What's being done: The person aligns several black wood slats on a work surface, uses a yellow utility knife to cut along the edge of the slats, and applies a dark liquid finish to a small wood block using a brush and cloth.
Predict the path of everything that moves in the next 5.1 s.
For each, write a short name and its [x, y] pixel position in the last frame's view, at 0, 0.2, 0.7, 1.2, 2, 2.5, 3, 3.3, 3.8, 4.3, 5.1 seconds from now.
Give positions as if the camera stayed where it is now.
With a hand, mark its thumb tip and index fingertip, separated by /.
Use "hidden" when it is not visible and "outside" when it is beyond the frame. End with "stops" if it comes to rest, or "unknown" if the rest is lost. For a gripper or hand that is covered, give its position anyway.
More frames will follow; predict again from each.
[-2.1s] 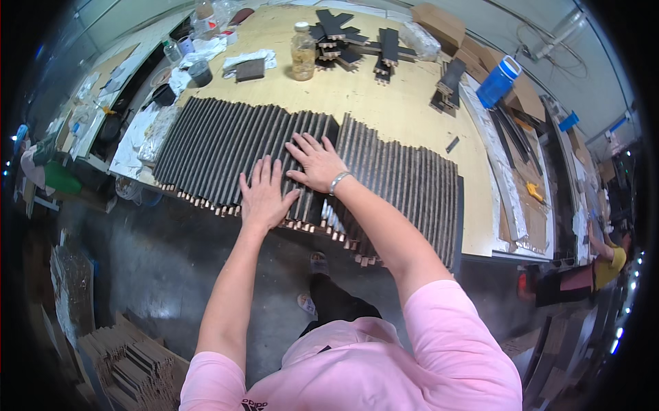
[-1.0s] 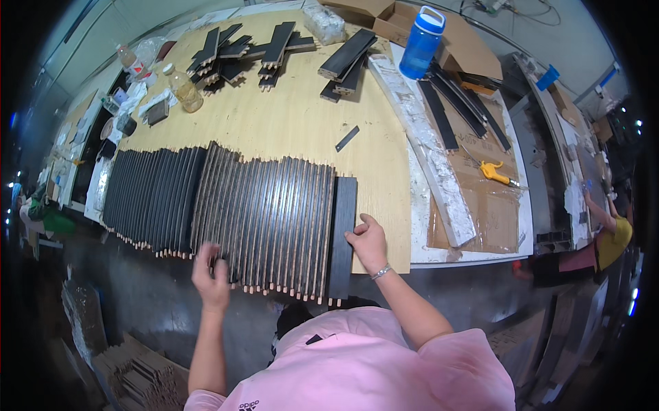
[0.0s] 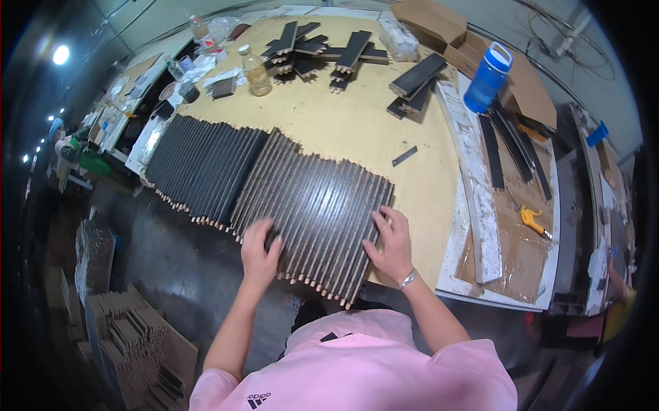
row of black wood slats: [270, 200] [270, 197] [272, 194] [279, 193] [287, 206] [288, 204] [281, 203] [268, 197] [265, 195] [245, 187] [236, 183]
left hand: [276, 239]/[269, 221] [264, 189]/[248, 173] [289, 192]/[261, 173] [308, 211]/[289, 179] [351, 249]/[344, 209] [347, 259]/[339, 216] [241, 257]/[228, 244] [232, 241]/[243, 231] [227, 231]/[237, 223] [192, 226]/[204, 226] [173, 206]/[186, 205]
right hand: [368, 242]/[376, 216] [347, 253]/[347, 224] [361, 263]/[361, 233] unknown

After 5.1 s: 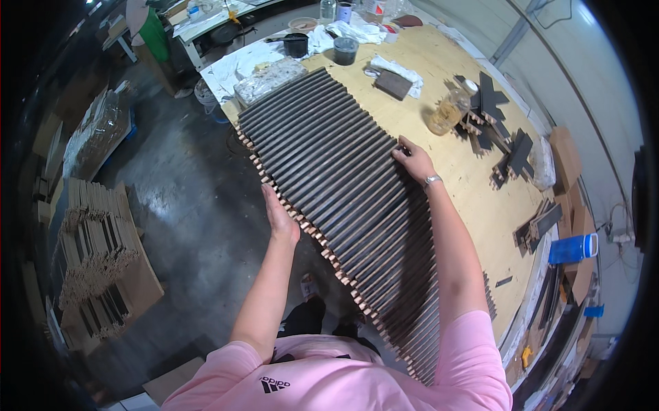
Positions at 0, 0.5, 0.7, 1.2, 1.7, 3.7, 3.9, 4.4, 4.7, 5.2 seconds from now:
row of black wood slats: [366, 216] [356, 200] [356, 201] [343, 187] [342, 189] [403, 249] stops
left hand: [262, 187]/[270, 184] [242, 165]/[248, 164] [243, 149]/[251, 150] [224, 125]/[231, 127] [234, 128]/[234, 124] [250, 355]/[252, 330] [286, 342]/[271, 319] [298, 354]/[296, 342] [316, 357]/[318, 348] [295, 351]/[294, 348]
right hand: [392, 151]/[400, 137] [366, 127]/[377, 113] [366, 127]/[378, 114] [336, 92]/[349, 82] [326, 83]/[334, 69] [278, 336]/[269, 321] [287, 360]/[276, 343] [406, 378]/[445, 364] [411, 363]/[450, 355] [456, 369]/[485, 362]

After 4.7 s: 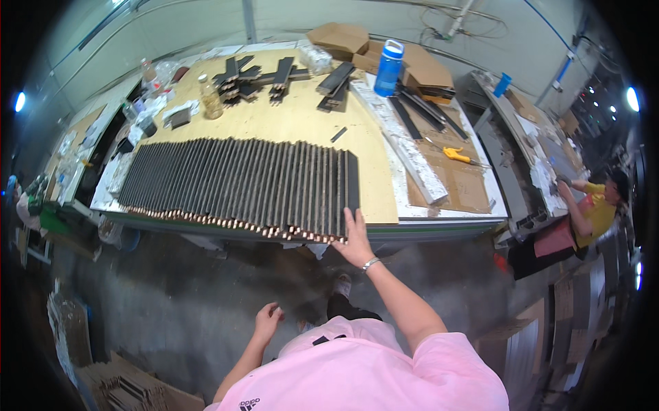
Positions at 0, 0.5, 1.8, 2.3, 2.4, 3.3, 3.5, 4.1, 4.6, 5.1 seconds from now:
yellow air blow gun: [455, 155] [455, 155] [511, 215] [441, 183] [390, 186] [273, 315] [327, 308] [331, 283] [323, 279] [318, 281]
left hand: [279, 310]/[278, 305] [272, 325]/[273, 326] [357, 147]/[340, 137] [430, 215]/[418, 191] [402, 211]/[386, 196] [290, 321]/[272, 303] [336, 315]/[319, 297] [340, 291]/[323, 280] [330, 287]/[315, 276] [328, 289]/[309, 278]
right hand: [334, 243]/[349, 207] [376, 212]/[391, 184] [509, 247]/[512, 245] [436, 224]/[434, 219] [395, 234]/[395, 231] [314, 217]/[309, 195] [313, 217]/[305, 196] stops

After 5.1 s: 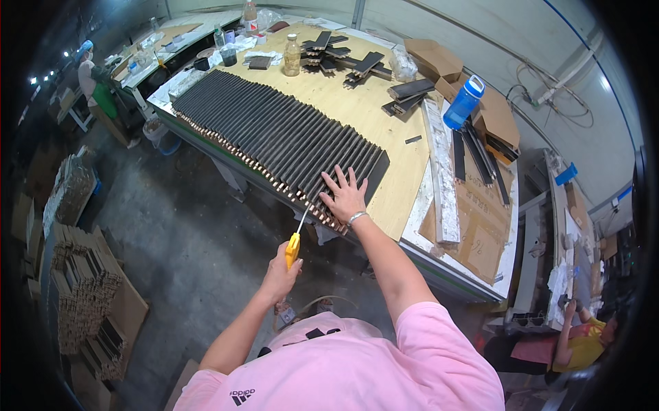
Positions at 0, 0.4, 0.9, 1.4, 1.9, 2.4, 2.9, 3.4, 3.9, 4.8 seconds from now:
yellow air blow gun: [293, 248] [301, 253] [311, 258] [306, 256] [303, 258] [292, 248] [293, 231] [298, 236] [293, 236] [253, 205]
left hand: [300, 261]/[291, 243] [308, 267]/[299, 250] [315, 270]/[307, 253] [313, 269]/[305, 252] [311, 271]/[303, 253] [301, 261]/[293, 244] [300, 244]/[293, 230] [303, 247]/[297, 234] [301, 248]/[294, 234] [259, 214]/[257, 207]

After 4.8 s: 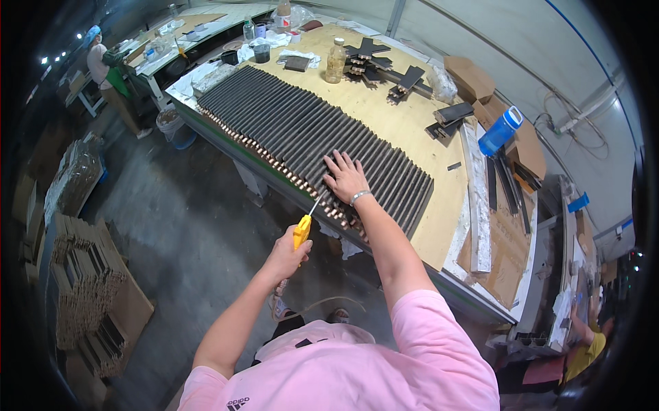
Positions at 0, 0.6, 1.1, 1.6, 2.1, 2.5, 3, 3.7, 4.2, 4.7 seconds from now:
yellow air blow gun: [302, 231] [285, 213] [277, 215] [269, 216] [271, 210] [259, 203] [236, 178] [240, 172] [224, 161] [207, 149]
left hand: [309, 242]/[304, 233] [290, 227]/[287, 217] [281, 227]/[280, 217] [275, 227]/[273, 217] [276, 222]/[274, 213] [265, 214]/[264, 206] [239, 189]/[238, 182] [240, 181]/[239, 176] [224, 170]/[225, 164] [209, 158]/[209, 154]

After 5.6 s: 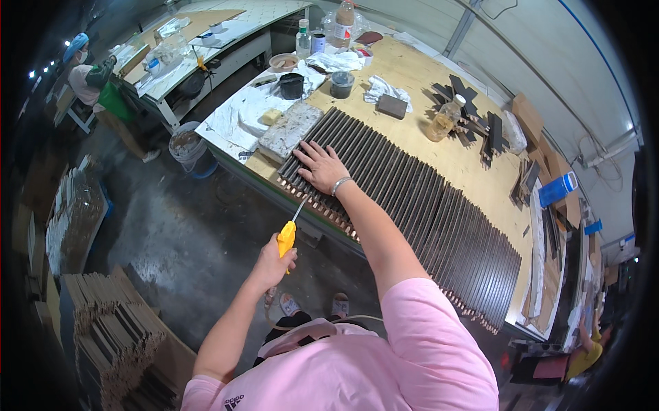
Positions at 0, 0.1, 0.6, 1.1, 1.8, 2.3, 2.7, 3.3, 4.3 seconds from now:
yellow air blow gun: [286, 238] [282, 234] [267, 225] [293, 246] [313, 262] [323, 273] [323, 288] [394, 314] [561, 340]
left hand: [294, 251]/[289, 244] [290, 248]/[285, 241] [276, 237]/[273, 229] [298, 258]/[295, 249] [319, 276]/[315, 266] [330, 286]/[323, 277] [338, 295]/[331, 281] [409, 330]/[404, 310] [405, 344]/[401, 344]

